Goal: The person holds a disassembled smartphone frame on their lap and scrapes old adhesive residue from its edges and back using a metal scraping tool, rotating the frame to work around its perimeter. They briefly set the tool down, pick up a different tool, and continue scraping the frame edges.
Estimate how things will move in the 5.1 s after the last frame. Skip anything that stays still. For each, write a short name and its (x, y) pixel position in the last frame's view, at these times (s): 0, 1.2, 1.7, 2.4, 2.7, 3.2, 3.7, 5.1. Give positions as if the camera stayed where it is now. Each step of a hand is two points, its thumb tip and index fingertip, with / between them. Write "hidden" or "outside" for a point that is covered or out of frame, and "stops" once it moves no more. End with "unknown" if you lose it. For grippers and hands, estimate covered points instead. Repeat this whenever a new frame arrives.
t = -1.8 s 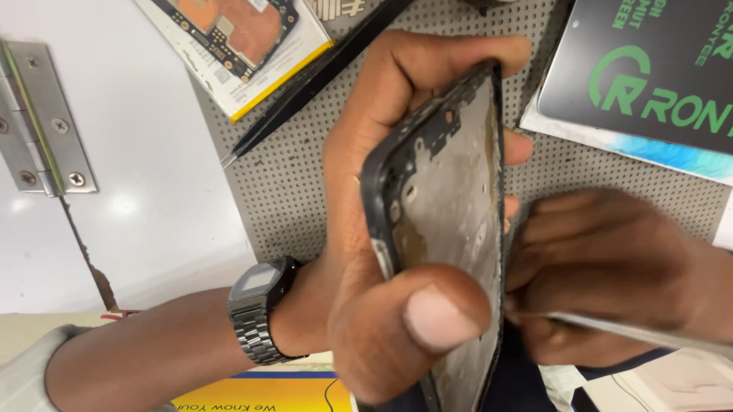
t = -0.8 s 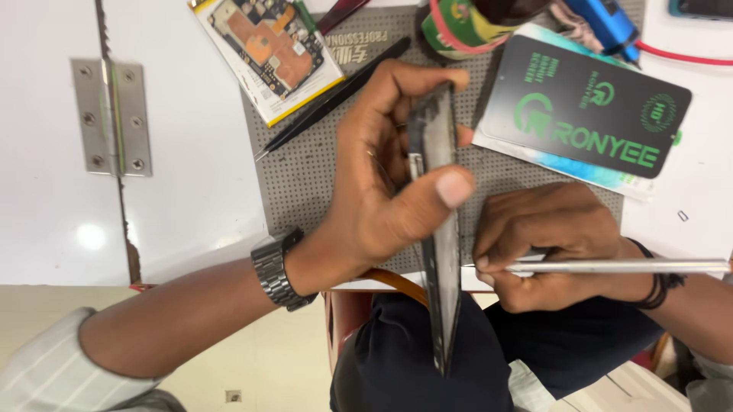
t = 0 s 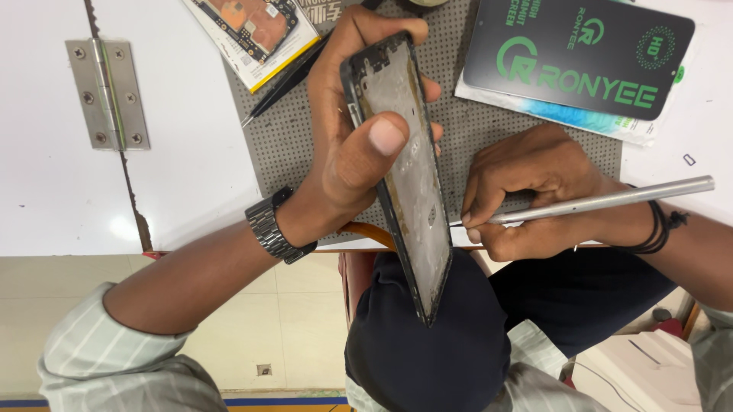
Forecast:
disassembled smartphone frame: (405, 183) (397, 187) (397, 189) (392, 189) (390, 191) (383, 192) (382, 189) (391, 183)
silver craft knife: (586, 204) (586, 213) (589, 208) (597, 246) (597, 272) (583, 289) (572, 273) (599, 248)
left hand: (387, 137)/(412, 42) (366, 151)/(399, 44) (372, 155)/(402, 45) (368, 162)/(394, 47) (365, 167)/(386, 44) (355, 172)/(389, 97) (349, 178)/(391, 111) (364, 158)/(384, 60)
right hand: (481, 232)/(486, 226) (479, 260)/(484, 242) (478, 256)/(491, 236) (479, 265)/(493, 255) (477, 264)/(493, 264) (471, 267)/(496, 255) (465, 244)/(481, 233) (485, 255)/(509, 246)

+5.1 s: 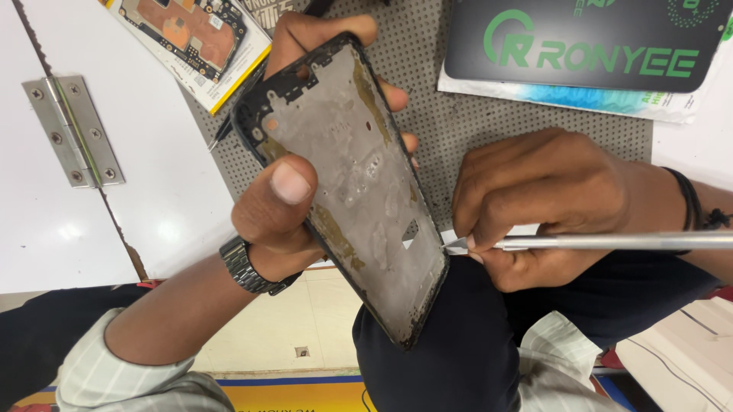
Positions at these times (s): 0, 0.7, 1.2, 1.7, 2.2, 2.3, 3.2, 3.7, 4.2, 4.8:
disassembled smartphone frame: (353, 191) (347, 194) (364, 154) (365, 128) (345, 106) (341, 112) (353, 162) (350, 184) (360, 182) (370, 194)
silver craft knife: (596, 241) (602, 222) (607, 179) outside outside outside (565, 132) (589, 149) (581, 151) (572, 156)
left hand: (300, 181)/(341, 48) (279, 174)/(342, 48) (270, 96)/outside (335, 81)/(304, 31) (243, 3)/outside (241, 21)/outside (250, 110)/outside (229, 136)/(387, 2) (231, 142)/outside (261, 155)/(362, 13)
right hand: (471, 252)/(496, 242) (472, 246)/(497, 233) (472, 176)/(494, 155) outside/(619, 122) outside/(644, 171) (729, 197)/(577, 184) (460, 129)/(463, 104) (480, 139)/(488, 111) (468, 141)/(474, 112) (464, 139)/(473, 113)

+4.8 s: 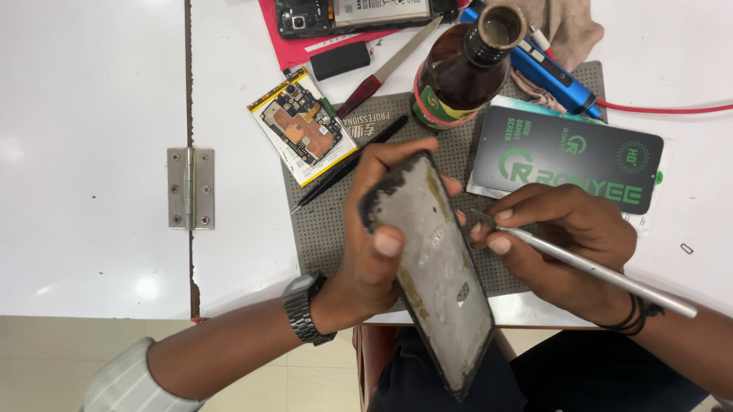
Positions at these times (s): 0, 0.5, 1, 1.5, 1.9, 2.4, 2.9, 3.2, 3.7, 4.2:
disassembled smartphone frame: (435, 272) (450, 277) (450, 278) (455, 281) (451, 278) (456, 281) (419, 233) (424, 216) (455, 255) (433, 259)
silver craft knife: (584, 264) (597, 254) (589, 257) (595, 266) (591, 265) (573, 263) (548, 254) (529, 317) (557, 319) (517, 329)
left hand: (387, 234)/(431, 149) (431, 244)/(460, 163) (438, 250)/(457, 166) (437, 273)/(457, 168) (437, 266)/(453, 166) (443, 254)/(456, 165) (389, 151)/(454, 126) (407, 96)/(462, 98) (422, 339)/(356, 172) outside/(324, 189)
right hand: (497, 241)/(505, 223) (503, 230)/(511, 211) (495, 235)/(506, 218) (502, 242)/(512, 226) (499, 243)/(507, 227) (484, 235)/(499, 217) (487, 216)/(487, 212) (471, 279)/(483, 298) (500, 275)/(512, 296) (451, 292)/(457, 289)

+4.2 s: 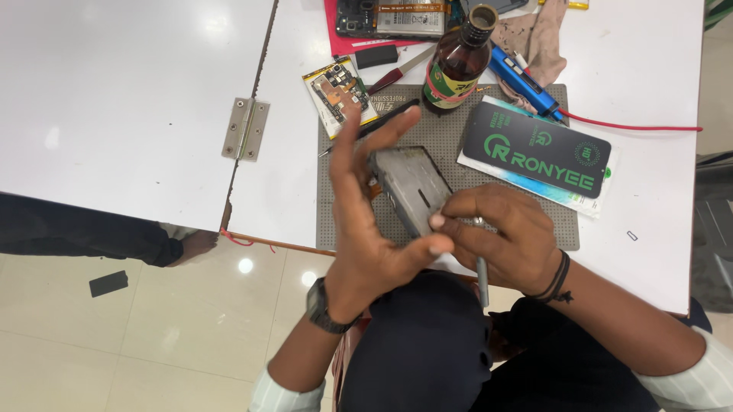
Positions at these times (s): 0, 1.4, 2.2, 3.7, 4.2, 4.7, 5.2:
disassembled smartphone frame: (421, 200) (435, 181) (440, 189) (433, 187) (448, 202) (483, 194) (349, 199)
silver craft knife: (481, 261) (474, 230) (467, 242) (456, 255) (507, 194) (591, 163) (483, 199)
left hand: (440, 251)/(353, 115) (409, 108)/(487, 129) (402, 117)/(493, 147) (366, 108)/(495, 139) (377, 120)/(488, 144) (454, 191)/(439, 97) (358, 242)/(324, 149)
right hand: (432, 237)/(437, 218) (429, 213)/(443, 195) (421, 228)/(432, 211) (411, 240)/(420, 214) (458, 178)/(473, 168) (558, 113)/(560, 115) (443, 197)/(456, 152)

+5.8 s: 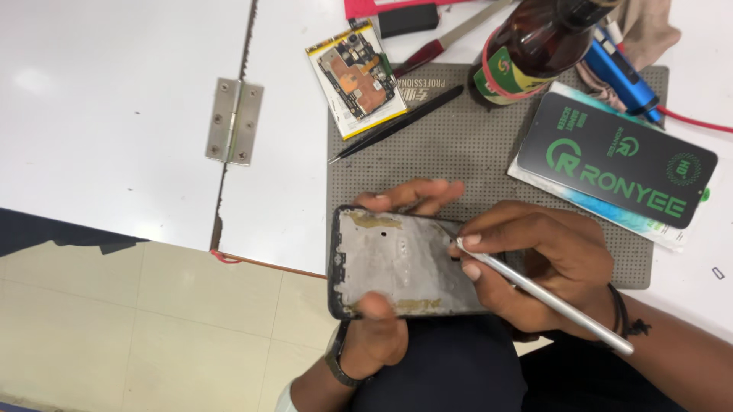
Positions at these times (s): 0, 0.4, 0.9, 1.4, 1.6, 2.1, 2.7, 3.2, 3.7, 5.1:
disassembled smartphone frame: (412, 263) (412, 272) (421, 249) (597, 192) (455, 261) (396, 238) (404, 240) (411, 243) (410, 246) (419, 276)
silver craft knife: (538, 292) (537, 277) (508, 259) (598, 306) (516, 275) (468, 247) (532, 281) (547, 278) (550, 288) (610, 292)
left hand: (370, 310)/(393, 192) (438, 333)/(394, 208) (372, 367)/(383, 170) (498, 374)/(428, 204) (493, 394)/(428, 162) (357, 282)/(367, 158) (283, 249)/(353, 147) (295, 243)/(389, 164) (291, 256)/(391, 168) (363, 341)/(371, 213)
right hand: (465, 254)/(471, 234) (473, 245)/(482, 225) (441, 320)/(457, 190) (507, 320)/(563, 142) (451, 319)/(485, 219) (422, 297)/(427, 206) (470, 250)/(472, 213) (477, 239)/(485, 225) (463, 236)/(488, 229) (512, 255)/(525, 247)

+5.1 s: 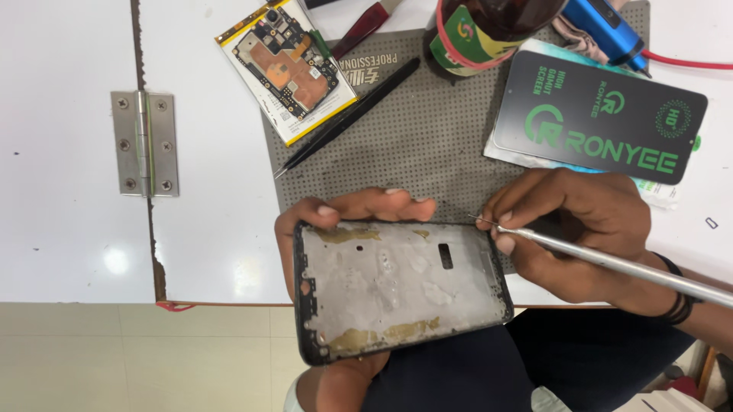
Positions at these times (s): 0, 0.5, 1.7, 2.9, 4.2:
disassembled smartphone frame: (401, 288) (420, 400) outside outside outside
silver craft knife: (607, 262) outside outside outside outside
left hand: (346, 395)/(335, 218) (208, 362)/(446, 193) (347, 411)/(448, 268) outside outside/(528, 304)
right hand: (498, 235)/(510, 224) (536, 359)/(548, 341) (537, 377)/(554, 361) outside outside

